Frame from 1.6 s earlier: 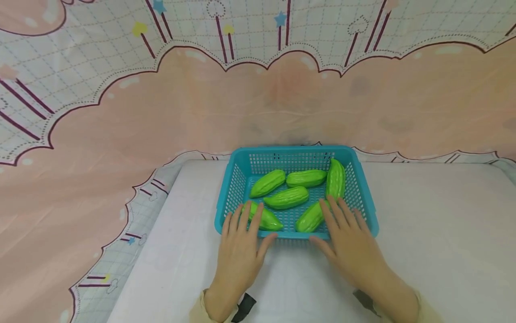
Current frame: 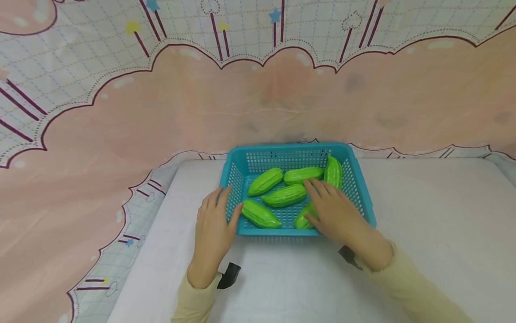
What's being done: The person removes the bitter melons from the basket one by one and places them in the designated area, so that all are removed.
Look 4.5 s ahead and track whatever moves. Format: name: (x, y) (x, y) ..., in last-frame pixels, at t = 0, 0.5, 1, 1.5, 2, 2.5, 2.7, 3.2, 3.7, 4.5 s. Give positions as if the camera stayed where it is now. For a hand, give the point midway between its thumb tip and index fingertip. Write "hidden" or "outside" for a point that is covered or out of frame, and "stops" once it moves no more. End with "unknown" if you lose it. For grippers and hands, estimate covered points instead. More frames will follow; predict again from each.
left hand: (231, 195) (225, 196) (221, 194) (217, 194) stops
right hand: (299, 197) (293, 195) (283, 192) (278, 192) (278, 192) (277, 195) (279, 195) (281, 194) (281, 193) (286, 191)

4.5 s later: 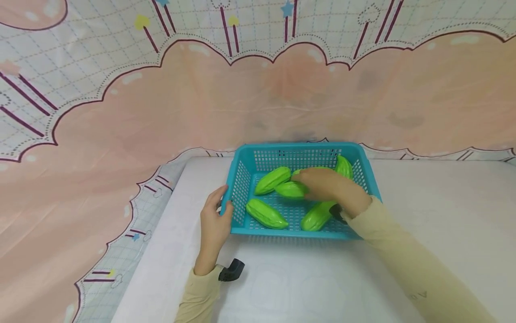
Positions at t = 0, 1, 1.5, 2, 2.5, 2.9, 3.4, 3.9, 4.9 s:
green bitter melon: (296, 190) (313, 188) (322, 187) (332, 182) (346, 176) (356, 174) (370, 174) (383, 175) (397, 182)
right hand: (294, 191) (311, 188) (319, 186) (330, 184) (342, 179) (351, 178) (365, 178) (377, 177) (390, 181)

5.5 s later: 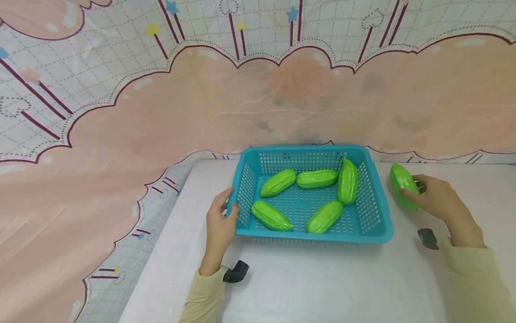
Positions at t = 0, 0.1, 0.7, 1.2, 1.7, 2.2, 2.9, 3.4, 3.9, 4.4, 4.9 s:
right hand: (401, 185) (401, 186) (401, 187) (400, 185) (400, 183) (403, 182) (397, 171) (381, 167) (367, 163) (353, 163) (339, 165)

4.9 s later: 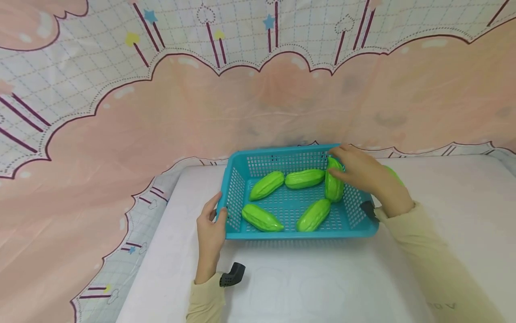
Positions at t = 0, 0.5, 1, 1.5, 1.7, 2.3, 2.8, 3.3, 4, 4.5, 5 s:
right hand: (324, 163) (312, 170) (304, 175) (297, 177) (297, 177) (295, 178) (297, 176) (298, 176) (296, 177) (295, 176) (296, 173)

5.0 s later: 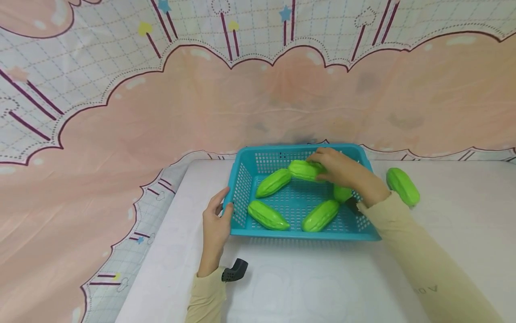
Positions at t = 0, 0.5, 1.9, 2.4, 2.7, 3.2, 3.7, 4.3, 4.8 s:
green bitter melon: (310, 171) (315, 169) (338, 165) (350, 163) (360, 164) (373, 168) (391, 173) (407, 178) (421, 182)
right hand: (305, 171) (311, 170) (336, 168) (347, 167) (358, 168) (372, 171) (390, 176) (403, 178) (417, 184)

